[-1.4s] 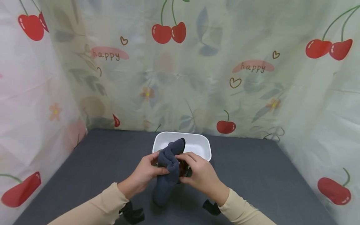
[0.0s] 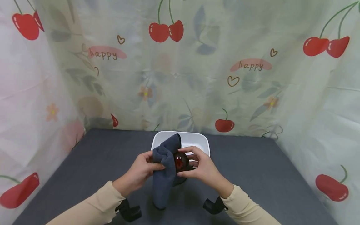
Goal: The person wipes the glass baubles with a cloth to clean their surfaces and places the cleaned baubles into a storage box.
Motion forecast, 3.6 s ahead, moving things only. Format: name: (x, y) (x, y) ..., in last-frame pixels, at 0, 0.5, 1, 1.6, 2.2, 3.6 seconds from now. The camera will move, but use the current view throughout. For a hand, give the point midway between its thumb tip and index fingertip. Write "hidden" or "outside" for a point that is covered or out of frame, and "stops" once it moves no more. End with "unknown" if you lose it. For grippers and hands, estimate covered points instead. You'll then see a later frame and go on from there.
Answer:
dark blue-gray cloth: (165, 169) (163, 170) (165, 170) (160, 168) (116, 159) (125, 183)
red glass bauble: (180, 161) (178, 166) (179, 162) (180, 161) (192, 145) (188, 150)
left hand: (167, 160) (165, 160) (169, 158) (160, 157) (118, 147) (142, 188)
right hand: (178, 161) (174, 166) (175, 161) (179, 160) (191, 144) (187, 149)

